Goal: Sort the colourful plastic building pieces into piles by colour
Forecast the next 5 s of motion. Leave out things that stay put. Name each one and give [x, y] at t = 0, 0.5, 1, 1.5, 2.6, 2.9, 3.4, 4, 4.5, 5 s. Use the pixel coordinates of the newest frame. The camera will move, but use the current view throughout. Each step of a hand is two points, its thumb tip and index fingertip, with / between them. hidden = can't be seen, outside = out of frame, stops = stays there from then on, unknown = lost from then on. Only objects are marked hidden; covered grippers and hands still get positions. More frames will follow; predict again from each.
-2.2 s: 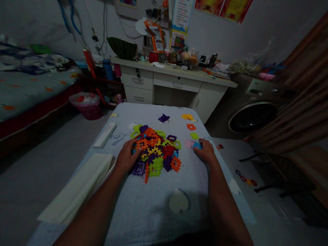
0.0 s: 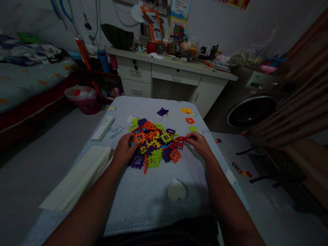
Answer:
red square frame piece: [182, 139] [173, 139] [174, 134] [173, 132] [197, 143] [197, 147] [204, 152] stops
left hand: [139, 141]/[136, 135] [138, 141]/[136, 135] [138, 139]/[136, 134] [139, 137]/[137, 132] stops
right hand: [186, 140]/[187, 139] [179, 142]/[178, 140] [180, 139]/[179, 137] [180, 136]/[178, 135] [204, 148]/[202, 146] [200, 152]/[200, 147] [204, 156]/[204, 148] [184, 140]/[184, 138] [175, 141]/[174, 138] [177, 138]/[177, 134]

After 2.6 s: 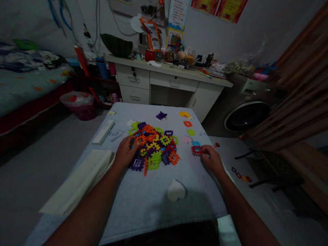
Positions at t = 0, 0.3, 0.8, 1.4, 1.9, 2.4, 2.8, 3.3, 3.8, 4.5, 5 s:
red square frame piece: [197, 150] [198, 155] [204, 159] stops
red square piece: [172, 146] [172, 146] [172, 146] [172, 146] [170, 146] [173, 143] [188, 139] [204, 159] [203, 157] [204, 160] [204, 160]
orange square piece: [174, 158] [174, 158] [174, 158] [174, 158] [174, 158] [174, 158] [174, 158] [174, 158] [174, 158] [175, 159] [179, 153]
right hand: [204, 155]/[202, 153] [200, 159]/[200, 154] [204, 163]/[204, 155] [184, 147]/[184, 145] [174, 148]/[174, 145] [177, 145]/[176, 141] [191, 141]/[190, 138] [207, 157]/[204, 156] [201, 160]/[201, 157] [178, 157]/[176, 154] [180, 151]/[181, 148]

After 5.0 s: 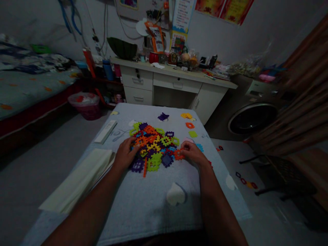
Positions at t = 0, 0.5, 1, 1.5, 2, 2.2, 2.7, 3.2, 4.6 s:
orange square piece: [179, 154] [182, 143] [188, 129] [191, 125] stops
purple square frame piece: [170, 134] [170, 134] [170, 134] [170, 134] [170, 134] [170, 134] [169, 133] [173, 119] [167, 117]
left hand: [138, 145]/[137, 140] [140, 135]/[138, 134] [138, 133]/[137, 132] [137, 133]/[137, 133] [137, 133]/[137, 132] [137, 133]/[136, 132] [138, 132]/[138, 131] [138, 130]/[139, 131] [133, 131]/[134, 129]
right hand: [181, 153]/[182, 150] [185, 142]/[185, 141] [190, 133]/[189, 130] [194, 127]/[192, 124] [178, 128]/[176, 126] [172, 132]/[172, 132] [173, 133]/[172, 131] [175, 120]/[175, 118] [148, 125]/[146, 123]

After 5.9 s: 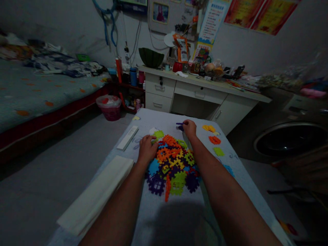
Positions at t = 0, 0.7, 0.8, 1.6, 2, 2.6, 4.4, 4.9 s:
lime green toothed piece: [159, 135] [159, 135] [157, 134] [177, 129] [222, 143] [219, 152] hidden [221, 155]
lime green arch frame piece: [200, 158] [200, 158] [200, 158] [200, 158] [200, 158] [200, 158] [217, 153] [227, 155]
right hand: [184, 126]/[182, 124] [165, 132]/[162, 129] [162, 134]/[158, 130] [180, 129]/[178, 127] [225, 147]/[223, 144] [223, 155]/[219, 153] [222, 154]/[219, 150] [193, 162]/[194, 153]

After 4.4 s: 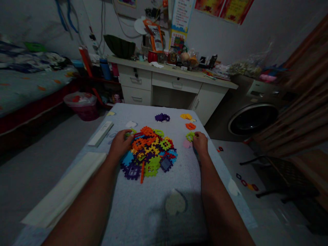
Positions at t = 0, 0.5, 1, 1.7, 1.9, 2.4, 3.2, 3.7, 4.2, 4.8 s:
lime green arch frame piece: [190, 137] [197, 137] stops
lime green square piece: [166, 144] [167, 143] [171, 138] [189, 137] stops
light blue window piece: [173, 154] [173, 154] [173, 154] [173, 154] [173, 154] [173, 153] [174, 153] [188, 147] [198, 147] [199, 148]
folded white cloth: [70, 188] [70, 188] [70, 188] [70, 188] [70, 188] [70, 188] [74, 191] [83, 179] [84, 182] [83, 184]
right hand: [195, 137]/[193, 134] [168, 147]/[169, 139] [171, 143]/[171, 135] [189, 139]/[191, 134] [185, 138]/[186, 134] [180, 158]/[176, 155] [180, 154]/[178, 150] [193, 148]/[190, 143] [204, 150]/[201, 145] [189, 149]/[186, 145]

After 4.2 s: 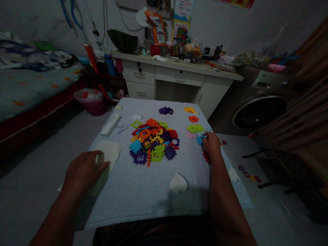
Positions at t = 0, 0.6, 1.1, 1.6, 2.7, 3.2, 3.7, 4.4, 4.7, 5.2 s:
solid purple square piece: [170, 153] [170, 153] [170, 152] [170, 152] [199, 138] [189, 132] [173, 118] [170, 117] stops
folded white cloth: [100, 164] [99, 166] [95, 167] hidden [96, 164] [95, 163] [95, 162] [91, 162] stops
left hand: [107, 160]/[101, 155] [107, 159]/[99, 151] [101, 155]/[96, 149] unknown
right hand: [206, 140]/[203, 136] [191, 139]/[189, 135] [168, 159]/[169, 149] [168, 159]/[168, 150] [195, 141]/[197, 136] [186, 135]/[186, 130] [174, 113]/[174, 115] unknown

